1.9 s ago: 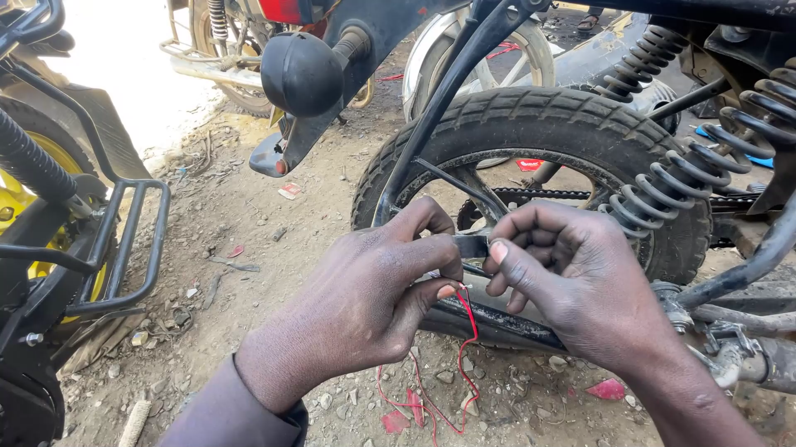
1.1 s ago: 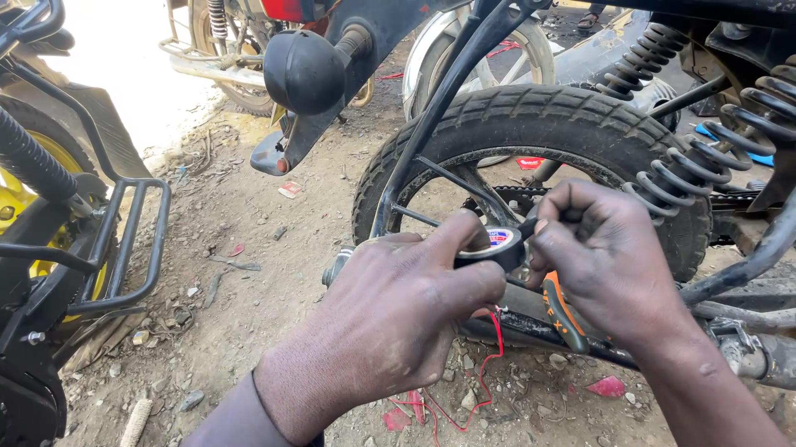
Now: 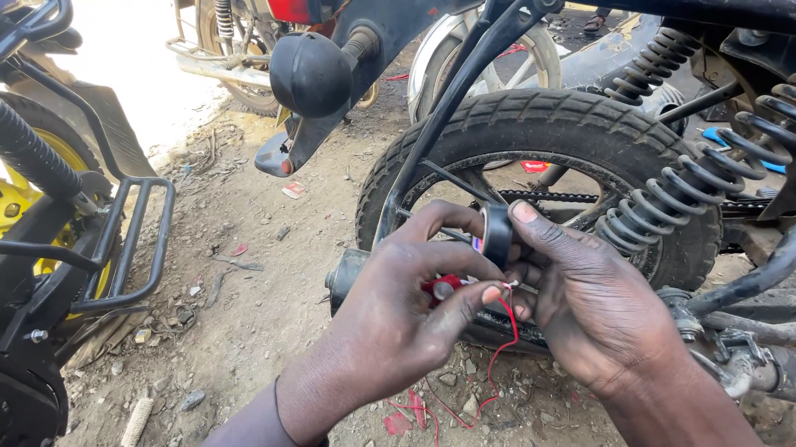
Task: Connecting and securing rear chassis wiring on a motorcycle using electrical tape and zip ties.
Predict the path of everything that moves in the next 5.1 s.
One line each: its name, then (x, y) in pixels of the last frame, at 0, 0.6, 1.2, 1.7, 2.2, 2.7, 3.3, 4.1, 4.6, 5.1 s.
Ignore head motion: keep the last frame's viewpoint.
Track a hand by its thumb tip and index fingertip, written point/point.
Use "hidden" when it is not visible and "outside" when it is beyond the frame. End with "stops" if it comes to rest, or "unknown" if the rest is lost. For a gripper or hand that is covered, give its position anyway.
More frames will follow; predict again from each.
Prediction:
roll of black electrical tape: (495, 235) (432, 293) (439, 259) (467, 245) (475, 244) (471, 246) (467, 265) (466, 217) (455, 278) (449, 301)
red LED module with red wires: (443, 287) (381, 278) (376, 275) (453, 242) (386, 284) (383, 280) (400, 236) (418, 261) (411, 240) (407, 270)
left hand: (501, 289)/(502, 290) (404, 220)/(407, 223) (418, 224)/(418, 217) (446, 254)/(449, 226) (431, 242)/(445, 232) (428, 235)/(427, 223) (433, 234)/(426, 209) (447, 255)/(452, 268) (439, 236)/(457, 229) (441, 273)/(445, 273)
right hand: (521, 211)/(500, 227) (441, 307)/(448, 321) (445, 294)/(445, 295) (483, 283)/(470, 271) (491, 279)/(485, 269) (490, 279)/(489, 271) (491, 289)/(499, 292) (493, 259)/(465, 196) (472, 273)/(457, 237) (467, 279)/(463, 283)

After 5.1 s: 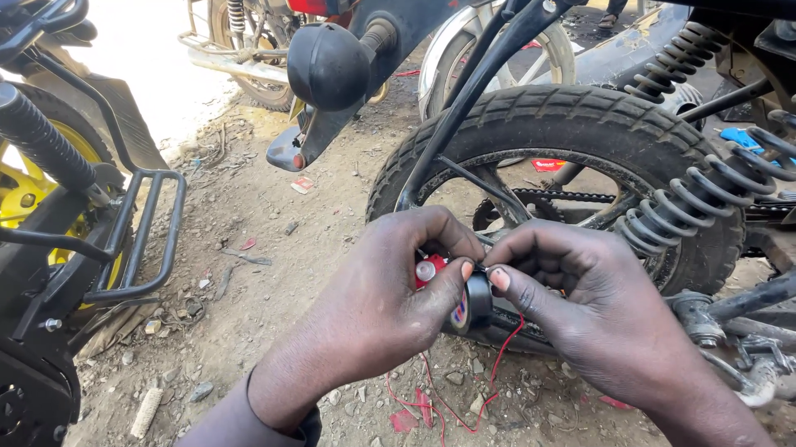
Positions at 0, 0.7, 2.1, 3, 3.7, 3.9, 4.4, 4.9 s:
roll of black electrical tape: (471, 302) (479, 331) (482, 314) (495, 323) (484, 315) (481, 317) (480, 316) (488, 320)
red LED module with red wires: (428, 269) (479, 284) (412, 320) (423, 338) (418, 328) (415, 327) (409, 320) (414, 329)
left hand: (465, 273)/(469, 274) (474, 282)/(468, 289) (473, 257)/(470, 262) (490, 266)/(483, 271) (479, 244)/(465, 269) (480, 247)/(467, 267) (475, 255)/(461, 258) (491, 268)/(486, 257)
right hand: (489, 279)/(484, 284) (496, 279)/(487, 290) (502, 270)/(486, 254) (512, 257)/(492, 245) (500, 261)/(492, 253) (510, 263)/(484, 254) (512, 266)/(491, 257) (498, 282)/(493, 276)

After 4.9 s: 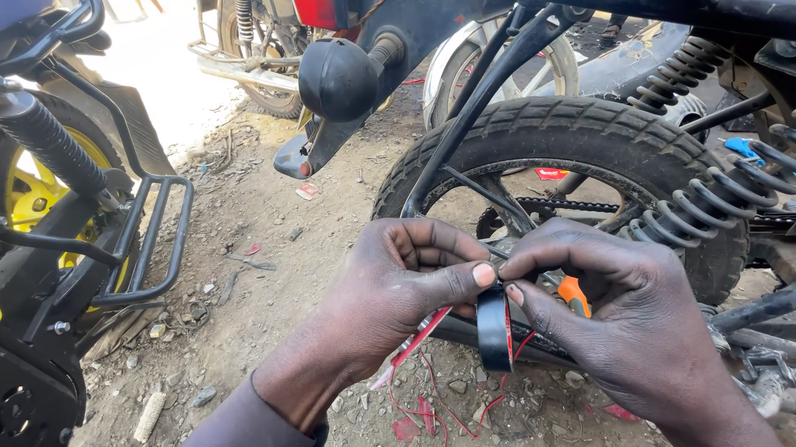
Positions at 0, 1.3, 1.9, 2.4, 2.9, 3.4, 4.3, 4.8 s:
roll of black electrical tape: (494, 329) (496, 329) (518, 320) (520, 315) (520, 319) (517, 326) (516, 359) (506, 351)
red LED module with red wires: (420, 337) (423, 346) (413, 334) (427, 334) (449, 340) (448, 340) (459, 373) (456, 357)
left hand: (496, 277)/(491, 267) (499, 286)/(486, 261) (482, 273)/(469, 257) (480, 265)/(478, 251) (484, 279)/(479, 257) (494, 288)/(456, 277) (490, 304)/(484, 279) (480, 299)/(477, 272)
right hand: (504, 291)/(499, 285) (518, 303)/(487, 296) (514, 299)/(509, 267) (539, 285)/(517, 273) (533, 298)/(517, 274) (520, 287)/(502, 271) (508, 307)/(509, 306) (502, 305)/(503, 302)

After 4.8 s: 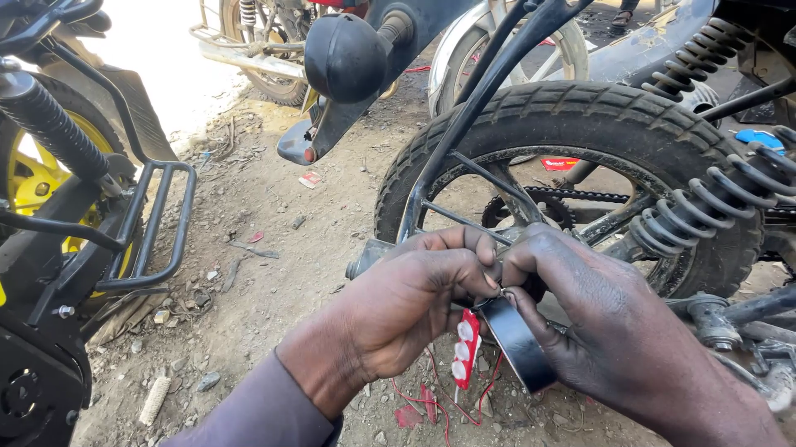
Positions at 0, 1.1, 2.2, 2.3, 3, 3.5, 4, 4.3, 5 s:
roll of black electrical tape: (517, 343) (534, 323) (504, 287) (506, 287) (514, 287) (510, 270) (539, 266) (521, 276) (501, 302)
red LED module with red wires: (465, 348) (473, 323) (440, 315) (442, 316) (445, 314) (452, 260) (439, 327) (437, 309) (440, 294)
left hand: (491, 289)/(488, 261) (519, 275)/(519, 271) (479, 239)/(491, 253) (483, 238)/(494, 255) (497, 261)/(501, 256) (497, 261)/(495, 258) (499, 279)/(484, 311) (486, 255)/(483, 277) (486, 237)/(490, 251)
right hand: (514, 296)/(515, 293) (525, 275)/(533, 279) (509, 267)/(497, 260) (510, 262)/(500, 257) (524, 254)/(513, 258) (510, 272)/(495, 234) (544, 242)/(544, 251) (536, 283)/(530, 279) (502, 267)/(519, 243)

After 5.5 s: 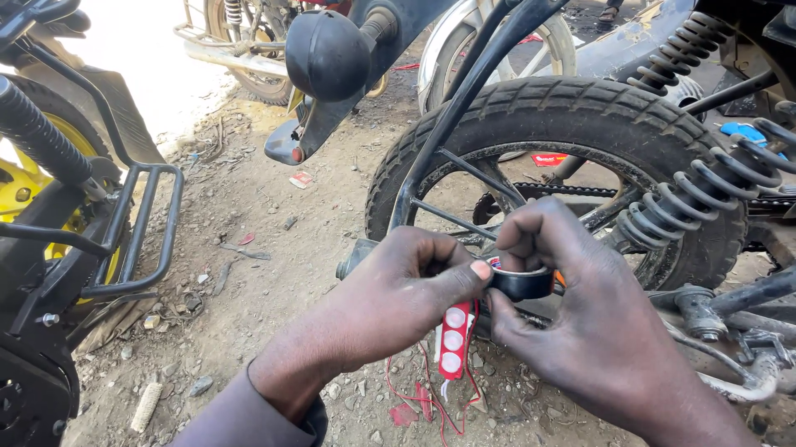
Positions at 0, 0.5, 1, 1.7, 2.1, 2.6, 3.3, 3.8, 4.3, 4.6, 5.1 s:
roll of black electrical tape: (520, 279) (529, 289) (523, 314) (566, 272) (575, 276) (538, 293) (514, 311) (517, 312) (545, 317) (535, 322) (533, 321)
red LED module with red wires: (454, 338) (476, 289) (465, 297) (444, 296) (446, 304) (482, 273) (444, 313) (452, 306) (443, 306) (450, 315) (450, 261)
left hand: (493, 269)/(453, 308) (482, 261)/(483, 274) (476, 255)/(475, 266) (479, 237)/(490, 268) (494, 248)/(502, 260) (477, 232)/(481, 248) (482, 250)/(486, 244) (496, 251)/(492, 239) (490, 257)/(491, 256) (505, 256)/(502, 261) (501, 262)/(497, 242)
right hand: (497, 298)/(502, 257) (481, 279)/(474, 295) (469, 290)/(485, 325) (514, 248)/(504, 229) (506, 254)/(500, 252) (496, 272)/(494, 267) (499, 260)/(495, 257) (502, 250)/(507, 252) (504, 254)/(494, 243) (498, 255)/(507, 263) (512, 255)/(513, 264)

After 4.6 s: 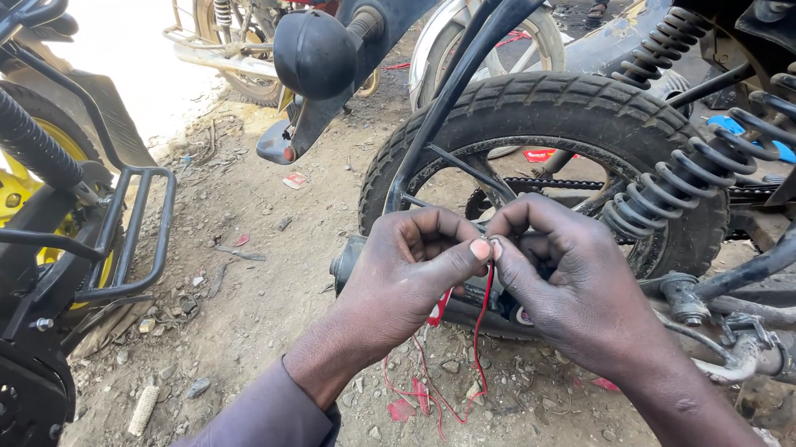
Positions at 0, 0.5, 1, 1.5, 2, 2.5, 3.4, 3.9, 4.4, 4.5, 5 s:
roll of black electrical tape: (521, 310) (520, 310) (512, 307) (517, 312) (515, 304) (529, 308) (529, 295) (491, 277) (492, 260) (494, 256) (490, 253)
red LED module with red wires: (439, 305) (439, 253) (434, 254) (423, 296) (425, 298) (427, 290) (485, 261) (467, 238) (472, 232) (406, 292) (465, 225)
left hand: (491, 246)/(488, 251) (487, 253)/(483, 233) (484, 258)/(483, 248) (474, 240)/(478, 232) (471, 243)/(475, 247) (476, 257)/(472, 240) (485, 252)/(478, 280) (460, 233)/(463, 249) (472, 235)/(465, 239) (467, 238)/(461, 234) (461, 238)/(461, 241)
right hand: (485, 246)/(493, 254) (498, 246)/(499, 255) (484, 248)/(484, 254) (492, 248)/(472, 225) (488, 255)/(481, 228) (487, 256)/(475, 237) (492, 256)/(480, 250) (491, 278)/(507, 234) (476, 257)/(517, 240) (483, 264)/(515, 248) (491, 273)/(506, 272)

